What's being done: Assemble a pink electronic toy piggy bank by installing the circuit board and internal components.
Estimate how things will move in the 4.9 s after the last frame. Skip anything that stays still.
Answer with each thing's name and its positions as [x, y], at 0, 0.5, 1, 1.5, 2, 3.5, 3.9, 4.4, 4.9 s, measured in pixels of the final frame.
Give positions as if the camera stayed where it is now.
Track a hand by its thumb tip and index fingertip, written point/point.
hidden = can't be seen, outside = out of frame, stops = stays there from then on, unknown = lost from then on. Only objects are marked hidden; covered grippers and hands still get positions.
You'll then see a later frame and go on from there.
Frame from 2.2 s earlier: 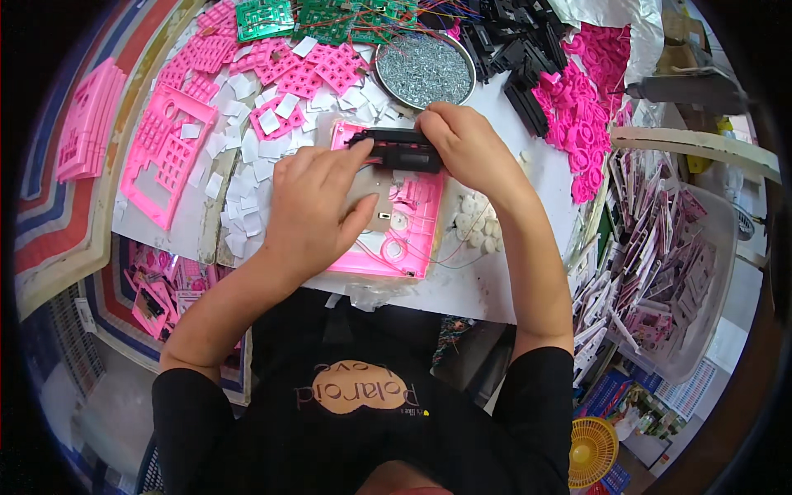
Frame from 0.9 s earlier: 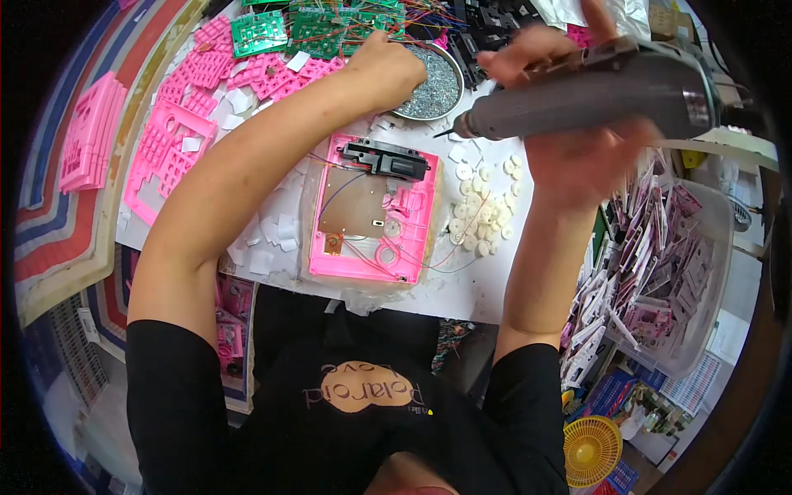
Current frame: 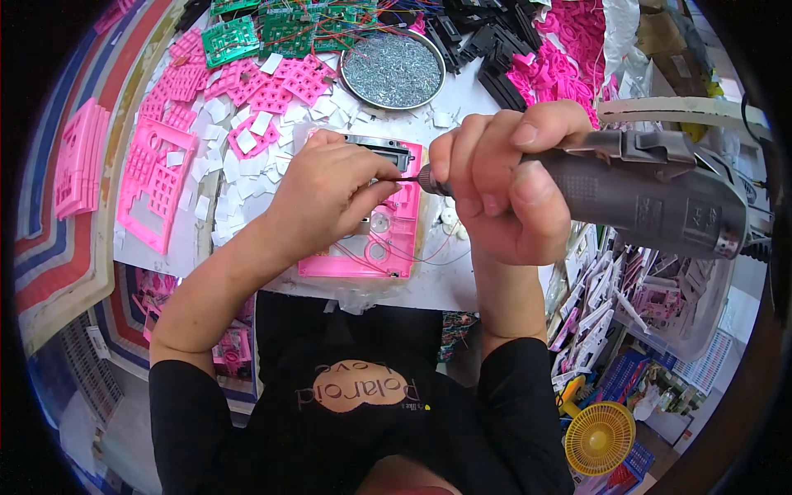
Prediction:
pink panel assembly with wired board: [361, 223] [361, 223] [361, 223] [183, 368] hidden [179, 351] hidden hidden hidden
black plastic roller mechanism: [381, 152] [381, 152] [381, 152] [168, 332] hidden hidden hidden hidden hidden
grey electric screwdriver: [613, 192] [563, 119] [514, 72] [638, 60] stops
round pink knob: hidden hidden hidden [560, 120] [518, 146] [379, 225] [372, 220] [372, 220] hidden
pink door panel with keypad grid: hidden hidden hidden hidden hidden hidden hidden [180, 133] [352, 184]
Hello Kitty printed faceplate: hidden hidden hidden hidden hidden hidden hidden [608, 238] [509, 293]
left hand: [392, 191]/[387, 178] [385, 174]/[376, 150] [385, 174]/[382, 150] [165, 355]/[164, 320] [367, 262]/[377, 209] [161, 97]/[135, 68] [85, 131]/[64, 126] [136, 155]/[149, 124] [201, 163]/[290, 152]
right hand: [523, 180]/[533, 119] [460, 97]/[469, 72] [404, 97]/[413, 82] [558, 121]/[562, 109] [531, 159]/[536, 140] [400, 220]/[409, 203] [467, 224]/[472, 204] [595, 249]/[610, 242] [576, 290]/[563, 242]

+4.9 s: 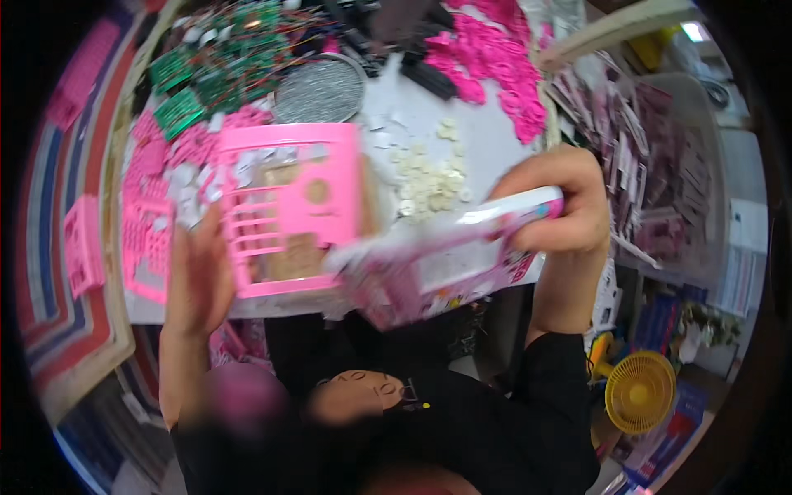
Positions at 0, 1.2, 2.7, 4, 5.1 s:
pink door panel with keypad grid: [291, 208] [279, 198] [281, 206] [308, 224] [310, 223]
Hello Kitty printed faceplate: [439, 257] [264, 231] [274, 226] hidden hidden
left hand: [165, 230]/[236, 198] [278, 263]/[215, 197] [196, 222]/[227, 228] [266, 271]/[269, 247] [327, 275]/[328, 277]
right hand: [511, 232]/[482, 189] [304, 288]/[293, 202] [331, 279]/[320, 190] [359, 235]/[334, 202] [346, 264]/[342, 244]

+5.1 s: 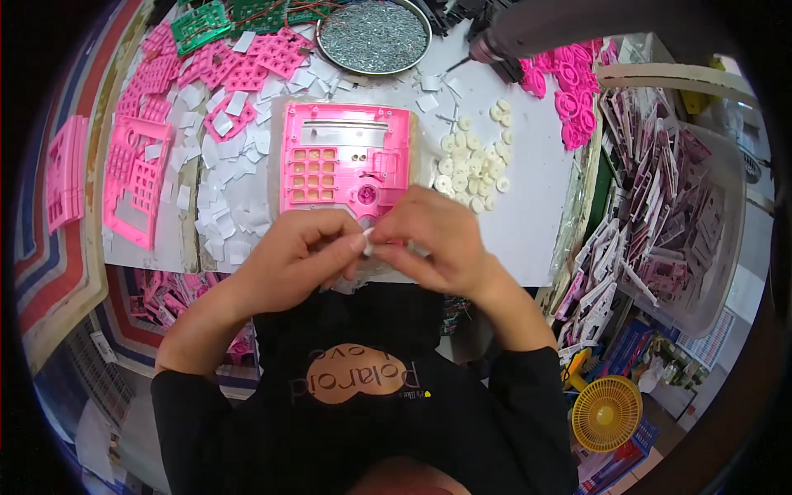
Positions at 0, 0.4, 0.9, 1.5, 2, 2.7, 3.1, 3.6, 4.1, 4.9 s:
grey electric screwdriver: [584, 22] [584, 22] [584, 22] [584, 22] [572, 147] [555, 197] [492, 221] [640, 122] [639, 30] [639, 30]
small white plastic disc: [369, 239] [368, 214] [368, 205] [369, 195] stops
pink rubber keypad: hidden hidden hidden hidden hidden hidden [261, 59] [274, 52] [254, 85] [311, 171]
left hand: [355, 243]/[354, 244] [341, 231]/[337, 214] [327, 135]/[324, 118] [369, 34]/[355, 39] [364, 201]/[367, 194] [359, 221]/[359, 197] [363, 223]/[359, 216] [271, 56]/[276, 41] [221, 95]/[248, 97] [234, 173]/[241, 161]
right hand: [380, 236]/[383, 212] [385, 214]/[389, 206] [377, 187]/[380, 177] [588, 124]/[613, 103] [487, 160]/[474, 80] [409, 194]/[424, 151] [364, 208]/[373, 185] [577, 92]/[579, 35] [371, 156]/[369, 109] [324, 175]/[327, 128]

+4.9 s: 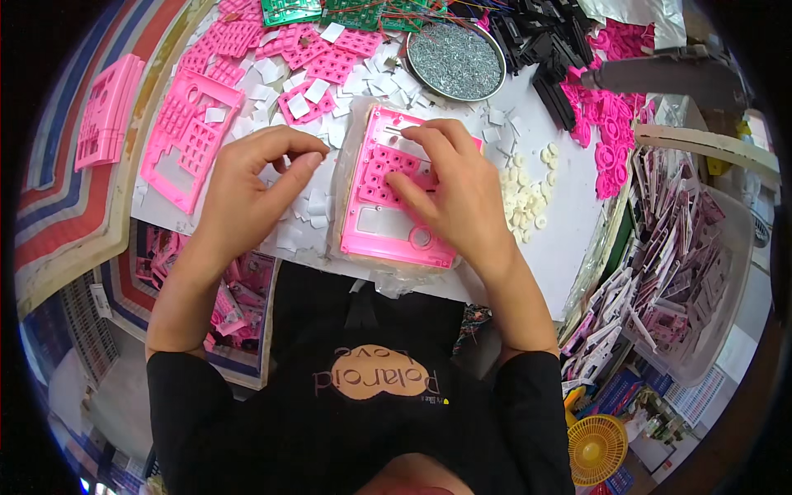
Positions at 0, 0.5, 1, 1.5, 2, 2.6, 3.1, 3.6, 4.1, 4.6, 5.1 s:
green and brown circuit board with wires: hidden hidden outside outside [319, 175] [308, 204] [276, 168] [399, 293] [384, 297] [394, 229] [392, 183]
left hand: [312, 158]/[320, 148] [269, 8]/[249, 14] outside outside [322, 194]/[319, 139] [316, 219]/[329, 183] [267, 183]/[296, 160] [381, 295]/[396, 281] [372, 308]/[387, 292] [366, 300]/[371, 234] [366, 296]/[358, 213]
right hand: [394, 182]/[406, 139] [373, 272]/[375, 183] [373, 268]/[375, 183] [432, 144]/[385, 99] [380, 159]/[376, 132] [377, 131]/[363, 144] [431, 223]/[418, 190] [432, 331]/[454, 266] [509, 332]/[533, 275] [411, 230]/[406, 203] [397, 170]/[399, 148]

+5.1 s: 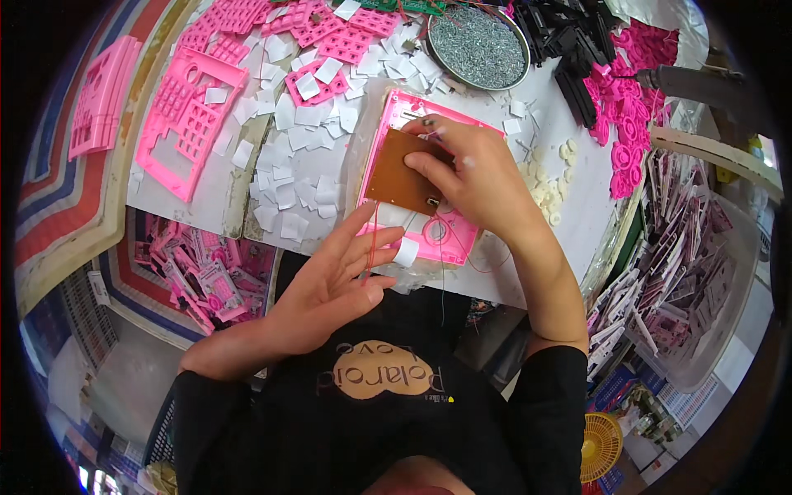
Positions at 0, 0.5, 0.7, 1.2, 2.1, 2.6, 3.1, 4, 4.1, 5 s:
grey electric screwdriver: [702, 87] [702, 87] [702, 87] [702, 87] [713, 109] [697, 304] [686, 315] [625, 212] [631, 216] [650, 233]
left hand: [377, 293]/[369, 203] [376, 250]/[392, 191] [377, 250]/[393, 190] [437, 90]/[432, 76] [485, 52]/[467, 46] [409, 234]/[409, 211] [410, 241]/[409, 224] [402, 188]/[395, 177] [406, 187]/[399, 176] [393, 189]/[398, 176]
right hand: [413, 159]/[416, 135] [437, 147]/[459, 115] [411, 216]/[423, 168] [388, 235]/[408, 173] [720, 129]/[728, 103] [644, 326]/[684, 259] [624, 343]/[661, 271] [490, 163]/[520, 127] [496, 169]/[526, 129] [544, 195]/[576, 148]

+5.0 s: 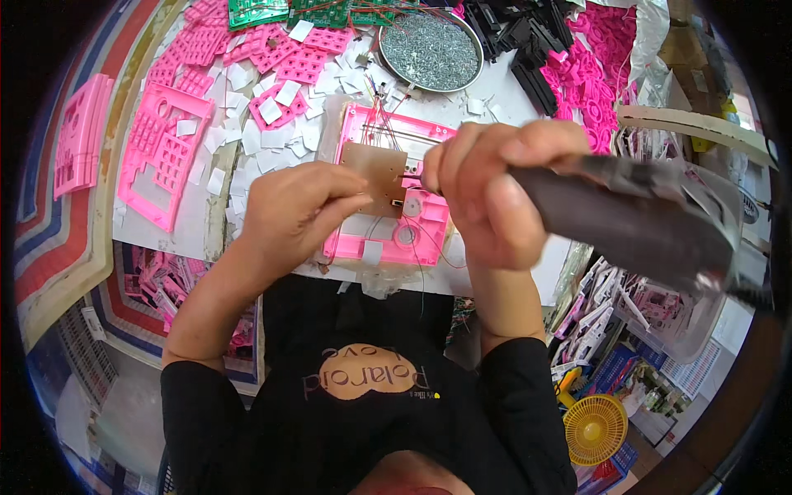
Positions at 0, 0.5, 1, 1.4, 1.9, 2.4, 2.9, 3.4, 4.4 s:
grey electric screwdriver: [600, 210] [558, 190] [601, 209] [577, 207] [547, 207] [574, 238] [539, 240] [491, 294] [501, 137]
left hand: [356, 200]/[359, 188] [365, 199]/[367, 191] [385, 203]/[378, 196] [363, 199]/[362, 195] [363, 198]/[359, 198] [370, 212]/[365, 201] [339, 207]/[322, 198] [344, 219]/[322, 213] [350, 239]/[347, 214]
right hand: [485, 189]/[513, 139] [425, 160]/[454, 128] [518, 203]/[537, 148] [457, 180]/[484, 143] [406, 172]/[438, 151] [473, 271]/[492, 194] [409, 237]/[433, 190] [348, 245]/[372, 229] [347, 145]/[374, 109]

